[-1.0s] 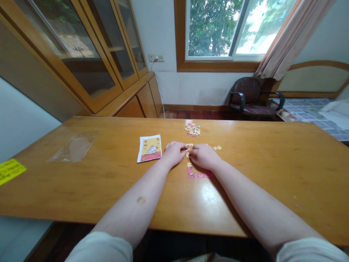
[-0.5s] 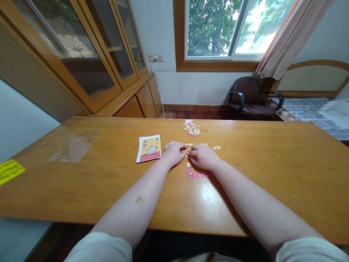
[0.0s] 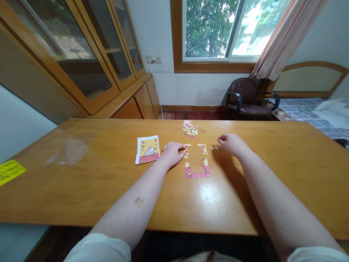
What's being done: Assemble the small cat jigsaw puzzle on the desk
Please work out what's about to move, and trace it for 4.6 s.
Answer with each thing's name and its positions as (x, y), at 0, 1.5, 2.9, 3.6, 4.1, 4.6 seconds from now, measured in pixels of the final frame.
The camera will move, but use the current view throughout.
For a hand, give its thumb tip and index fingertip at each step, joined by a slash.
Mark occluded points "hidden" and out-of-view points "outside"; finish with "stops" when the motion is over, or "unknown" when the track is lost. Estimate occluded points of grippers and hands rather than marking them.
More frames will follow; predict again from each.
left hand: (185, 153)/(186, 150) (187, 154)/(188, 148) (180, 146)/(183, 144) (187, 163)/(184, 160) (195, 179)/(197, 170) (193, 177)/(198, 175)
right hand: (219, 140)/(218, 142) (202, 153)/(200, 147) (208, 146)/(205, 145) (217, 148)/(217, 148) stops

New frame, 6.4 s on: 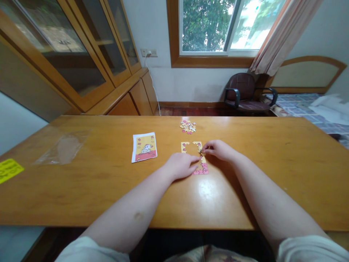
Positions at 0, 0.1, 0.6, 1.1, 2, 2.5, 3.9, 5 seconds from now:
left hand: (198, 167)/(201, 161) (200, 168)/(201, 161) (199, 168)/(200, 161) (199, 167)/(201, 157) (199, 168)/(200, 160) (199, 167)/(199, 161) (200, 166)/(200, 157) (200, 163)/(199, 151)

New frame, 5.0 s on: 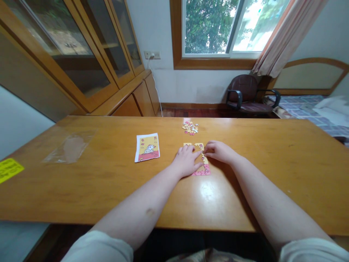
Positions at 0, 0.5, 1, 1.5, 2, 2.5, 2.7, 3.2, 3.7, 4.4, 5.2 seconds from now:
yellow jigsaw piece: hidden hidden hidden (211, 145) (210, 147) (212, 146) (211, 146) (210, 147) (210, 147) (199, 143) (192, 145)
left hand: (202, 164)/(201, 152) (191, 153)/(191, 143) (185, 148)/(188, 145) (184, 146)/(187, 143) (182, 146)/(186, 143) (183, 145)/(186, 143) (185, 147)/(187, 144) (187, 149)/(188, 145) stops
right hand: (205, 154)/(204, 155) (203, 155)/(201, 151) (206, 149)/(204, 144) (216, 146)/(208, 146) (216, 144)/(210, 143) (213, 147)/(212, 147) (213, 147)/(212, 147) (210, 147)/(210, 146) (213, 148)/(209, 145) (202, 143)/(200, 142) (194, 145)/(194, 145)

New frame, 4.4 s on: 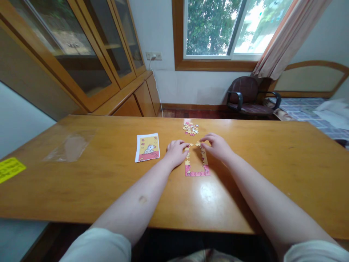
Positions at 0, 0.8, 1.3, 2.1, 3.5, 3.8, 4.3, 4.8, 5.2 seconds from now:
yellow jigsaw piece: (199, 143) (192, 145) (194, 152) (194, 154) (192, 150) (193, 149) (193, 145) stops
right hand: (202, 143)/(200, 143) (194, 146)/(193, 146) (199, 150)/(196, 152) (195, 155)/(194, 157) (193, 151)/(192, 151) (194, 151)/(195, 149) (193, 146)/(195, 146) stops

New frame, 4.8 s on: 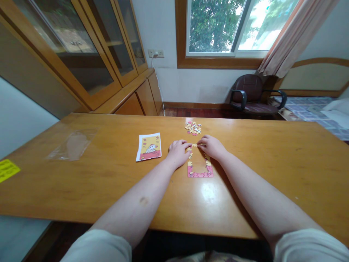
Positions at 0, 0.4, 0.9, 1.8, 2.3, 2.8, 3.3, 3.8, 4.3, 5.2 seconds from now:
left hand: (190, 150)/(191, 145) (190, 149)/(192, 145) (202, 168)/(205, 171) (173, 136)/(175, 138) (189, 138)/(189, 132) (190, 140)/(188, 134) (193, 140)/(190, 133) (190, 138)/(185, 132) (183, 136)/(182, 132) (186, 138)/(184, 131)
right hand: (198, 145)/(198, 145) (198, 145)/(197, 146) (225, 124)/(221, 128) (204, 135)/(204, 133) (201, 135)/(198, 130) (200, 134)/(200, 133) (196, 137)/(194, 135) (195, 138)/(195, 131) (195, 131)/(195, 128) (192, 134)/(191, 131)

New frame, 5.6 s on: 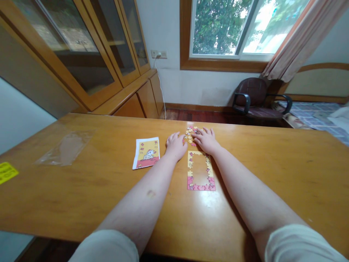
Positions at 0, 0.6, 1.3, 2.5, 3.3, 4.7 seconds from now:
left hand: (185, 142)/(185, 136) (184, 140)/(184, 135) (184, 140)/(185, 135) (193, 167)/(193, 165) (186, 163)/(188, 157) (186, 170)/(187, 171)
right hand: (195, 138)/(192, 135) (198, 137)/(196, 138) (199, 134)/(200, 135) (196, 167)/(192, 165) (197, 166)/(197, 168) (194, 170)/(194, 172)

